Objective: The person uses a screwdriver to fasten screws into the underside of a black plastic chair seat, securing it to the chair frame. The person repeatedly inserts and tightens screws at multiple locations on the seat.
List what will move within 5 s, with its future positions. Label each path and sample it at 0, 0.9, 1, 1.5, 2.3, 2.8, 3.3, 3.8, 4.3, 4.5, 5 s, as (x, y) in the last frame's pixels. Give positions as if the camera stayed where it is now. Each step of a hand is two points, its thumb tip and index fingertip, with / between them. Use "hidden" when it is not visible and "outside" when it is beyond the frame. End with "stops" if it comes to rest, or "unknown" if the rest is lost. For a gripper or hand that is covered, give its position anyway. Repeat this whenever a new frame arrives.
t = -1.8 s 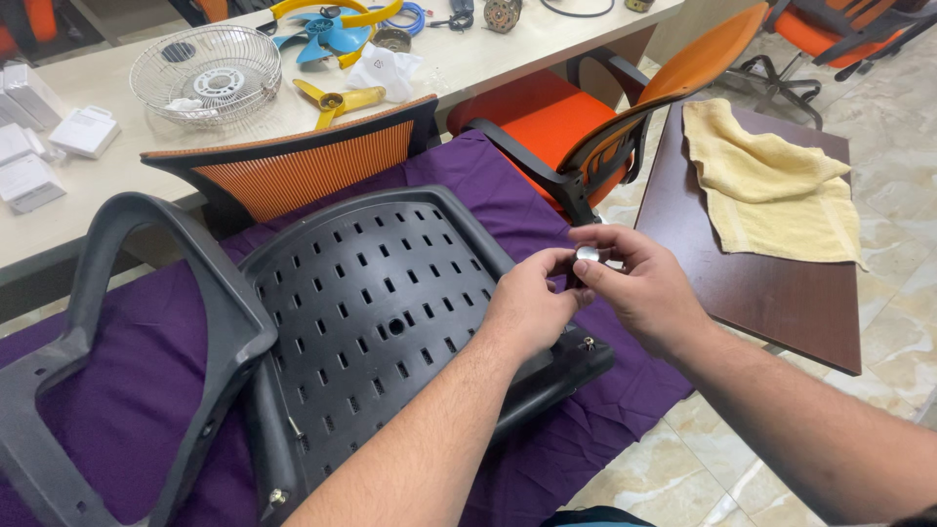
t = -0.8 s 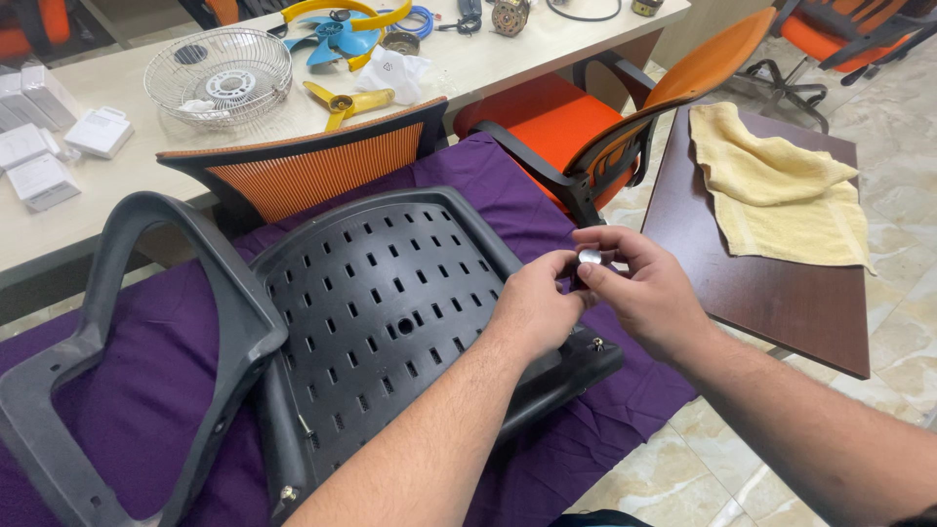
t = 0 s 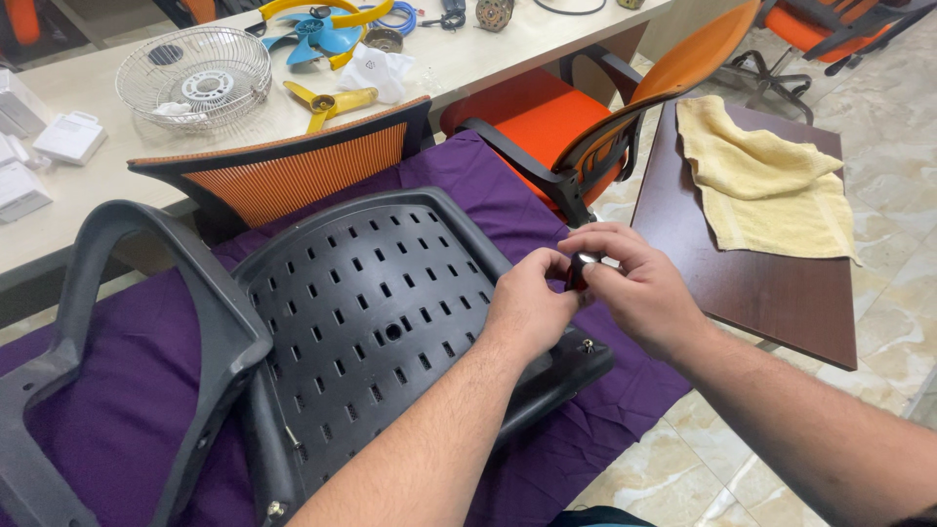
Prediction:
left hand: (592, 295)/(572, 271) (568, 323)/(566, 302) (577, 306)/(581, 281) (595, 289)/(582, 265) (595, 294)/(580, 275) (590, 292)/(582, 263) (594, 293)/(581, 270) (595, 292)/(580, 269) (596, 289)/(587, 263) (598, 292)/(583, 266) (588, 289)/(581, 269)
right hand: (589, 269)/(566, 251) (596, 262)/(576, 241) (600, 260)/(573, 240) (588, 267)/(575, 231) (588, 261)/(570, 243) (599, 261)/(575, 241) (589, 266)/(574, 242) (595, 262)/(572, 247) (595, 260)/(576, 238) (587, 266)/(574, 239) (585, 261)/(569, 246)

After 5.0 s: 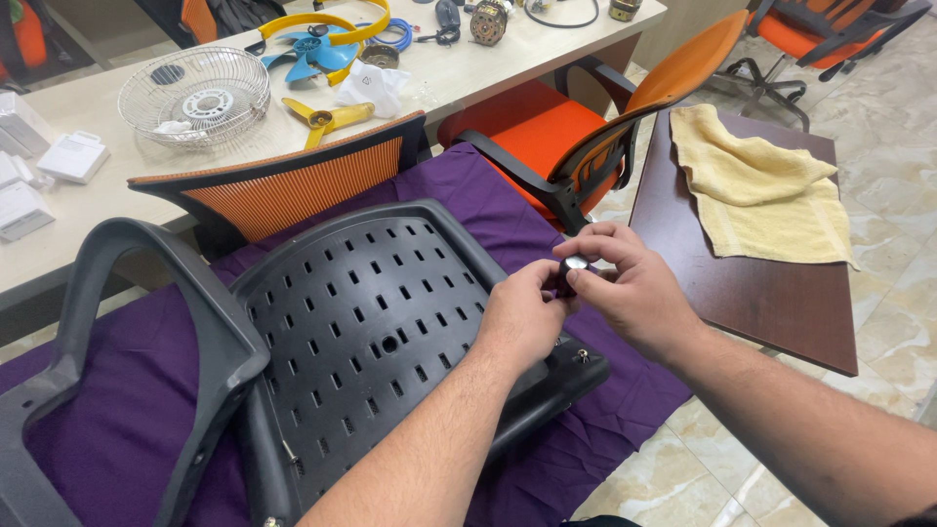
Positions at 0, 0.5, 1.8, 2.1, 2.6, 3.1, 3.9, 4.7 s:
left hand: (576, 298)/(570, 278) (579, 298)/(572, 273) (574, 293)/(569, 264) (575, 290)/(574, 262) (583, 301)/(568, 283) (554, 347)/(556, 334) (555, 344)/(552, 338) (557, 341)/(558, 330)
right hand: (572, 271)/(556, 256) (584, 267)/(561, 247) (588, 267)/(560, 244) (588, 265)/(559, 240) (581, 272)/(565, 246) (593, 273)/(572, 240) (598, 274)/(570, 239) (588, 274)/(572, 243)

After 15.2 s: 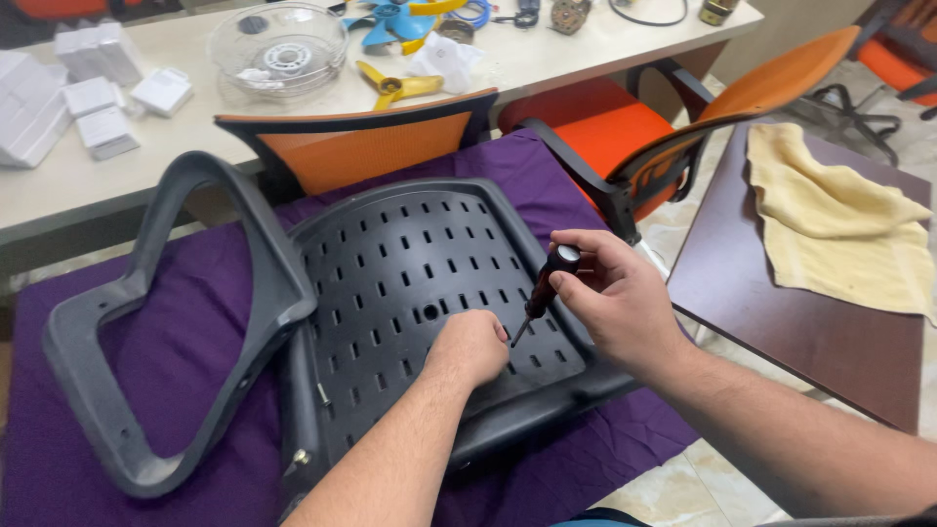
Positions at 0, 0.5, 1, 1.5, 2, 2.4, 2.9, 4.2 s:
dark red-handled screwdriver: (543, 290) (468, 328) (437, 343) (391, 360) (337, 405) (330, 407) (332, 402) (297, 418)
silver screw: hidden hidden hidden (326, 470) (324, 487) (316, 497) (301, 505) (326, 482)
left hand: (492, 352)/(500, 343) (378, 394)/(382, 379) (336, 452)/(337, 436) (319, 484)/(325, 461) (319, 493)/(330, 471) (306, 494)/(316, 475) (284, 503)/(294, 486) (330, 491)/(339, 473)
right hand: (555, 277)/(552, 241) (483, 300)/(475, 266) (452, 299)/(439, 267) (408, 310)/(399, 271) (344, 375)/(329, 322) (342, 373)/(328, 324) (346, 368)/(338, 319) (298, 389)/(286, 340)

